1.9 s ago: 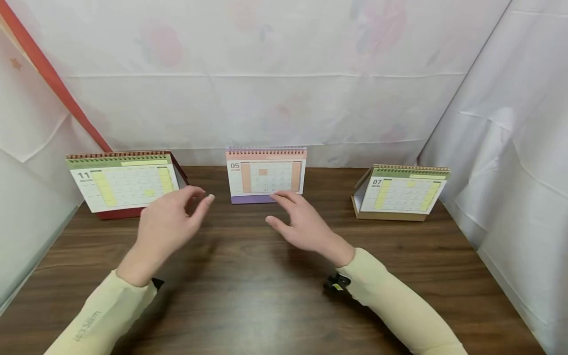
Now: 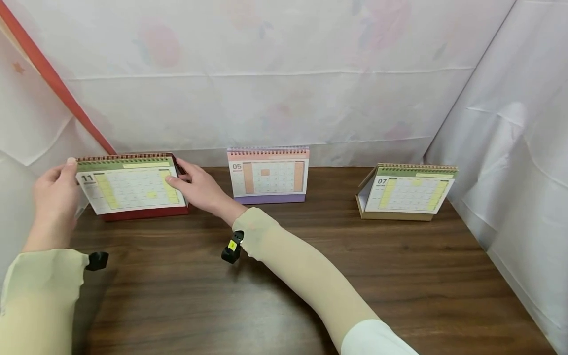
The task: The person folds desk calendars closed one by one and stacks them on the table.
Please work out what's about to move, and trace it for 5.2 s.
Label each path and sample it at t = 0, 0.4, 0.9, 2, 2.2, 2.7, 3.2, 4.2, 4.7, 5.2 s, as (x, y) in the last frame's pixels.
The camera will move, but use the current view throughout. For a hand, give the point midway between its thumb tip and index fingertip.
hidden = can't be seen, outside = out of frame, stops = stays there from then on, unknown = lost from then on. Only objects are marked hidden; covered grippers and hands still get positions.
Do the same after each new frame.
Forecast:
red desk calendar: (132, 186) (134, 187) (131, 187) (125, 178) (125, 178) (124, 179) (123, 182) (120, 187) (106, 190) (121, 193)
left hand: (63, 161) (68, 157) (63, 153) (48, 141) (46, 140) (41, 145) (34, 149) unknown
right hand: (160, 166) (159, 164) (160, 157) (146, 154) (146, 155) (149, 159) (150, 163) (149, 174) (150, 182) (156, 189)

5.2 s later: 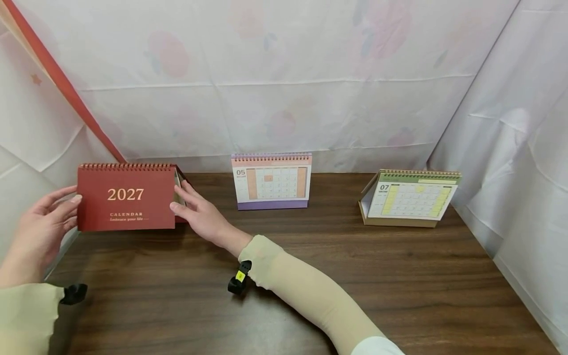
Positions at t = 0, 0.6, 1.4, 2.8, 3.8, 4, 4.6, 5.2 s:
red desk calendar: (128, 197) (135, 194) (137, 193) (173, 209) (275, 211) (287, 217) (289, 227) (292, 231)
right hand: (162, 193) (163, 197) (164, 189) (212, 194) (314, 202) (326, 211) (330, 220) (331, 225)

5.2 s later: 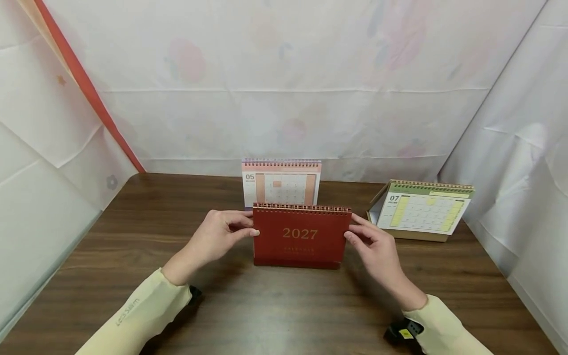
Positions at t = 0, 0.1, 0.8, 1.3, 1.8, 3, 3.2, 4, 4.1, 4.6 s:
red desk calendar: (300, 236) (300, 236) (300, 236) (300, 236) (302, 229) (300, 250) (300, 259) (300, 264) stops
left hand: (250, 234) (251, 236) (248, 244) (249, 244) (248, 239) (252, 233) (253, 240) (253, 248) (254, 253) (262, 273)
right hand: (339, 232) (338, 235) (334, 253) (334, 255) (337, 250) (331, 244) (330, 249) (329, 251) (329, 252) (314, 277)

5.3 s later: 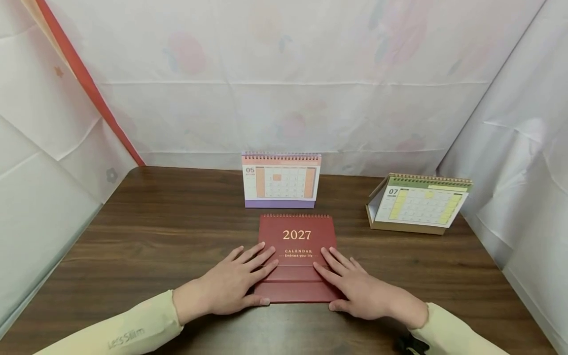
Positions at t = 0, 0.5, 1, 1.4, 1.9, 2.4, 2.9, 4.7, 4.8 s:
red desk calendar: (298, 258) (299, 259) (299, 258) (299, 258) (300, 257) (294, 258) (267, 258) (161, 258) (161, 258)
left hand: (267, 282) (265, 278) (258, 257) (251, 235) (253, 234) (248, 235) (222, 232) (123, 221) (124, 221)
right hand: (313, 287) (315, 277) (323, 267) unknown

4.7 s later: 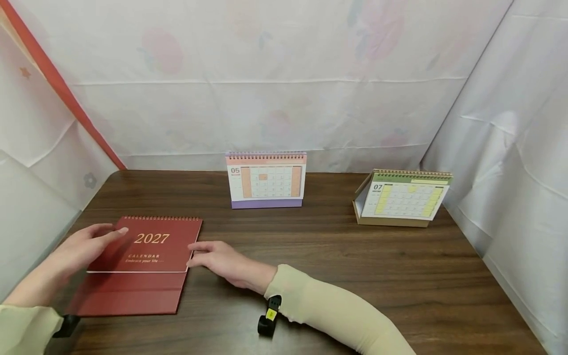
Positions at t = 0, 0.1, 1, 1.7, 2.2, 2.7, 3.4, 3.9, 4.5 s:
red desk calendar: (144, 264) (144, 265) (126, 266) stops
left hand: (104, 228) (104, 227) (199, 169) (221, 159) (220, 163) (220, 161) (219, 156) (216, 150) (215, 155)
right hand: (177, 256) (179, 255) (270, 171) (298, 160) (298, 165) (298, 162) (302, 154) stops

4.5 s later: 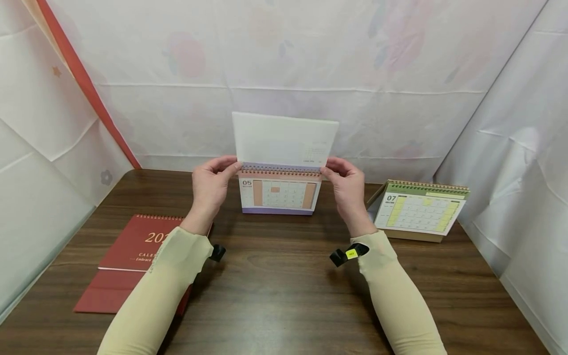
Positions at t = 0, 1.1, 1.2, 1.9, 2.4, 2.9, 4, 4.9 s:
purple desk calendar: (281, 177) (281, 185) (281, 186) (280, 188) (280, 186) (281, 186) (281, 203) (279, 251)
left hand: (232, 160) (231, 163) (231, 163) (234, 166) (236, 171) (237, 177) (228, 196) (224, 248)
right hand: (315, 164) (317, 170) (316, 171) (312, 173) (311, 175) (309, 180) (320, 196) (320, 246)

